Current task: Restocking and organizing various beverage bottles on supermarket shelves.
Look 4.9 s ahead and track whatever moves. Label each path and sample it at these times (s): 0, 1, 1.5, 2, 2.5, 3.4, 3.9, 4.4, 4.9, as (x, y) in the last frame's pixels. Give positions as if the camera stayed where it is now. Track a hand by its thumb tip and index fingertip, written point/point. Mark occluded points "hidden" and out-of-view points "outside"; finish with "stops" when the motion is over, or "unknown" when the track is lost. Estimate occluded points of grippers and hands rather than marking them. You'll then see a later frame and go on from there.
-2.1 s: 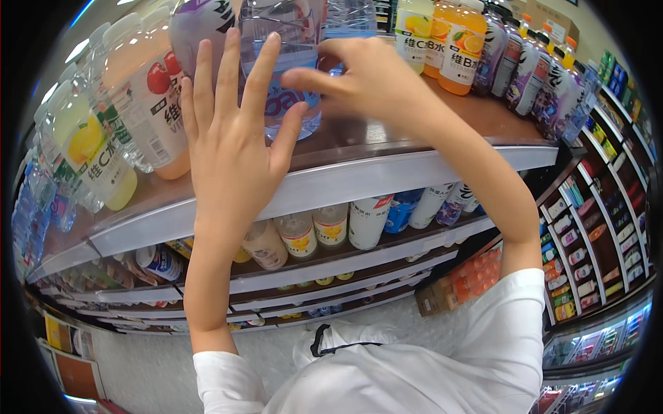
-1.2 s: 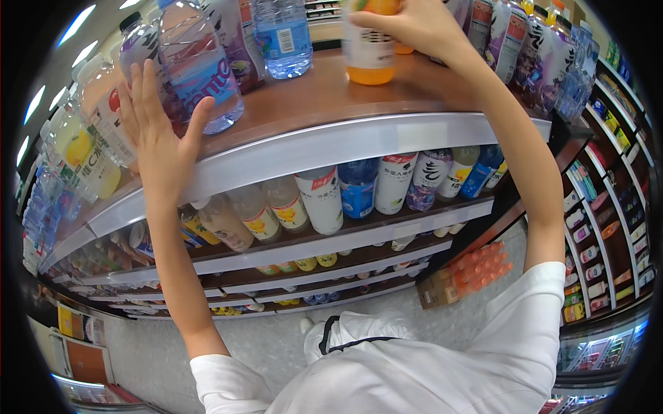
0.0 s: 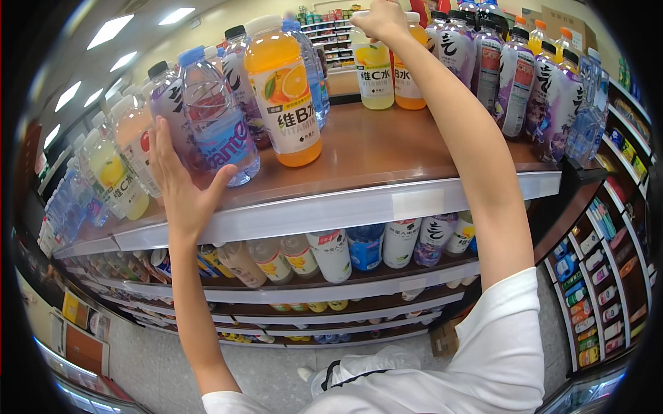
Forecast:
pale yellow vitamin C drink bottle: (374, 64) (342, 68) hidden hidden hidden hidden hidden hidden hidden
purple grape soda bottle: (454, 52) (453, 81) (338, 78) stops
purple grape soda bottle: hidden hidden (440, 59) (440, 59) (439, 68) (383, 64) stops
left hand: (233, 165)/(163, 120) (228, 159)/(159, 120) (223, 158)/(157, 122) (228, 156)/(160, 120) (223, 159)/(156, 123) (227, 158)/(160, 122) (224, 155)/(159, 123) (223, 156)/(176, 128) (116, 205)/(96, 200)
right hand: (355, 14)/(366, 16) (431, 44)/(451, 7) (318, 44)/outside outside (431, 24)/(447, 23) (376, 2)/(400, 12) (299, 57)/(312, 35) (279, 206)/(268, 186) (310, 173)/(310, 156)

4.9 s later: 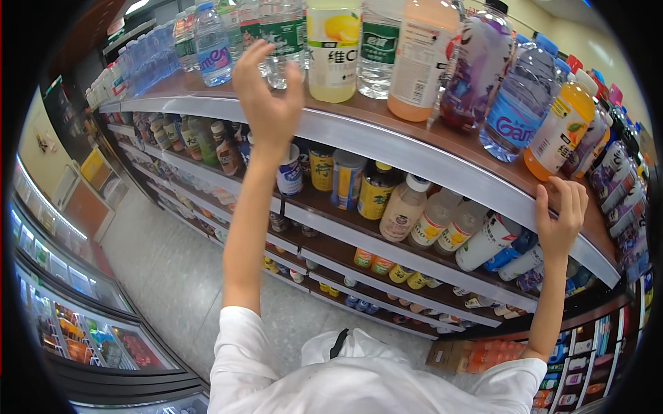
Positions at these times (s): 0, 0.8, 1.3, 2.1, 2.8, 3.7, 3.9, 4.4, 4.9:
green-label water bottle: (282, 39) (177, 48) (580, 147) (601, 177) hidden (619, 209) stops
purple grape soda bottle: (637, 219) (637, 219) (637, 219) (616, 199) (636, 242) (590, 162) (589, 163) (595, 165) (595, 165)
purple grape soda bottle: (639, 242) (639, 242) (639, 242) (639, 242) (639, 242) (639, 242) (639, 242) (628, 234) (580, 172)
left hand: (303, 67)/(274, 43) (257, 33)/(199, 38) (598, 212)/(607, 154) (615, 220)/(605, 179) (608, 216)/(603, 189) (593, 182)/(574, 140) (589, 184)/(576, 142) (596, 219)/(594, 203) (567, 218)/(568, 198)
right hand: (541, 187)/(552, 179) (536, 190)/(542, 189) (588, 226)/(596, 224) (636, 154)/(634, 149) unknown

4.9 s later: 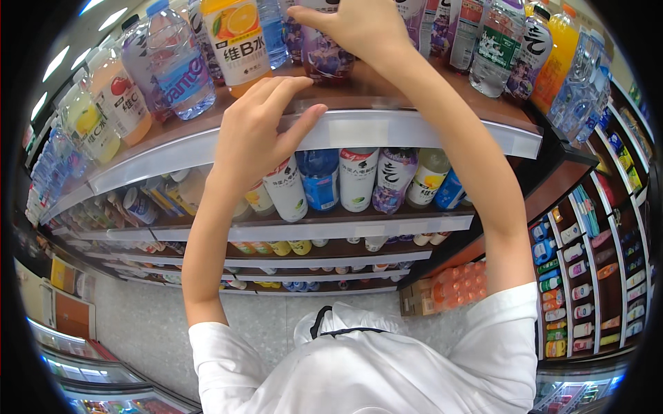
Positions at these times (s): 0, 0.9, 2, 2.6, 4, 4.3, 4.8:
purple grape soda bottle: (326, 41) (288, 32) (288, 32) hidden hidden hidden hidden
purple-label bottle with white cap: hidden hidden hidden hidden hidden (397, 232) (399, 252)
left hand: (319, 106)/(306, 84) (266, 277)/(259, 261) (244, 367)/(236, 359) (223, 327)/(220, 323) (365, 250)/(360, 239) (385, 242)/(368, 219) (380, 242)/(365, 218)
right hand: (296, 10)/outside (524, 43)/(533, 49) (294, 339)/(296, 332) (308, 355)/(317, 348) (402, 230)/(405, 217) (393, 218)/(395, 208) (395, 261)/(405, 250)

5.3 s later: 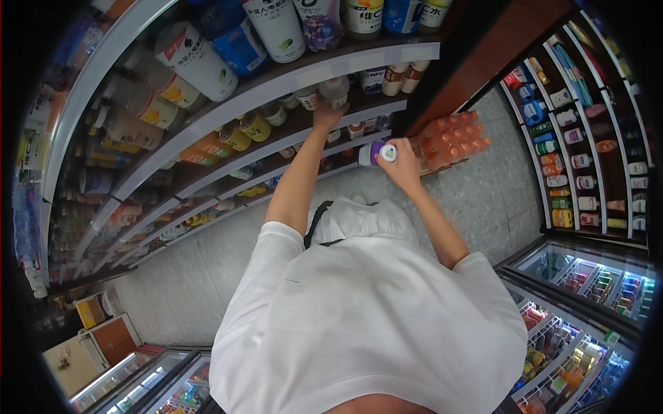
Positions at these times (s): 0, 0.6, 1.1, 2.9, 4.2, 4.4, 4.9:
purple-label bottle with white cap: (377, 153) (383, 177) (362, 161) (306, 112) (307, 105) stops
pale bottle with white label: (334, 91) (353, 91) (329, 95) stops
left hand: (348, 105)/(322, 86) (363, 93)/(345, 84) (320, 90)/(307, 83) (326, 126)/(303, 114) (288, 104)/(282, 91) (292, 114)/(285, 95) (294, 120)/(277, 102)
right hand: (378, 156)/(389, 145) (384, 184)/(393, 171) (366, 168)/(371, 153) (300, 104)/(308, 89) (336, 155)/(336, 148) (333, 157)/(333, 152) (345, 120)/(355, 104)

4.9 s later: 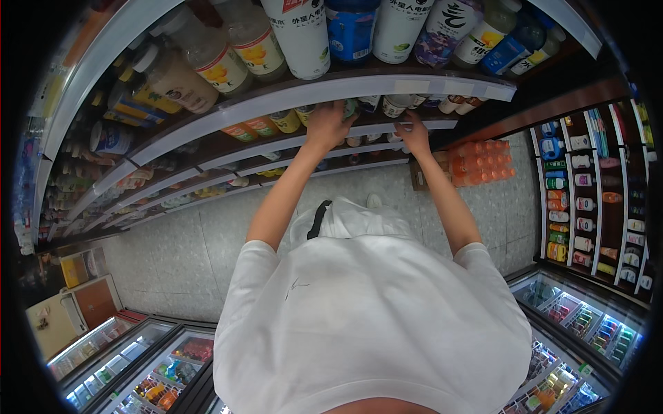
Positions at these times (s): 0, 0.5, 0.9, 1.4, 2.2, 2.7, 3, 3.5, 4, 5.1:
tea bottle with green cap: (349, 109) (342, 122) (276, 151) (240, 159) (351, 152) (368, 154) (373, 151) (342, 127) (316, 114) (325, 110)
yellow-label tea bottle: (306, 114) (306, 114) (306, 114) (306, 114) (308, 115) (315, 114) (350, 107) stops
left hand: (354, 116)/(339, 93) (350, 128)/(335, 103) (284, 156)/(262, 137) (248, 163)/(231, 145) (327, 126)/(316, 104) (324, 98)/(318, 87) (358, 93)/(352, 84) (307, 121)/(305, 115) (320, 132)/(311, 120) (334, 118)/(318, 108)
right hand: (393, 124)/(405, 110) (379, 111)/(397, 112) (388, 117)/(406, 110) (346, 140)/(353, 128) (339, 167)/(357, 144) (357, 171)/(374, 148) (363, 170)/(377, 146) (329, 142)/(343, 121) (305, 116)/(321, 102) (393, 134)/(394, 129)

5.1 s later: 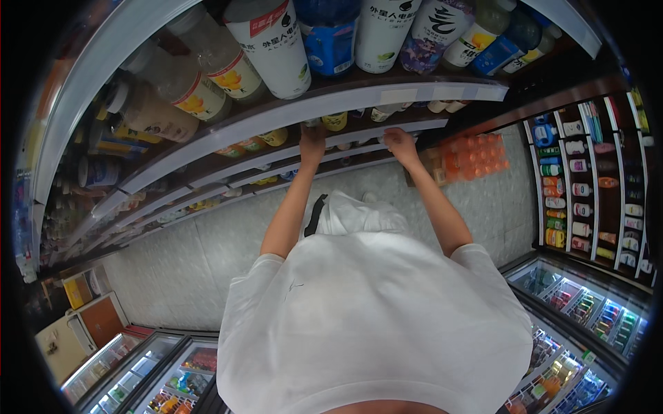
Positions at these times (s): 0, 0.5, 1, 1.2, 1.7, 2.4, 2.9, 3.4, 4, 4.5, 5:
yellow-label tea bottle: (275, 136) (276, 136) (269, 137) (268, 136) (283, 143) (315, 181) (275, 155) (254, 137) stops
orange-label drink bottle: (253, 143) (253, 143) (253, 143) (253, 143) (246, 139) (290, 123) (286, 130) stops
left hand: (320, 126)/(303, 117) (291, 137)/(273, 131) (263, 140)/(243, 134) (228, 148)/(204, 150) (252, 130)/(231, 124) (301, 117)/(288, 105) (245, 147)/(228, 144) (242, 137)/(211, 137) (214, 150)/(198, 144) (210, 134)/(205, 125) (207, 157)/(203, 141)
right hand: (382, 137)/(383, 131) (372, 151)/(371, 147) (319, 149)/(321, 135) (275, 140)/(284, 113) (280, 158)/(294, 127) (309, 192)/(331, 166) (272, 168)/(286, 136) (251, 146)/(261, 118) (259, 179)/(255, 159) (223, 159)/(226, 133) (219, 149)/(230, 128)

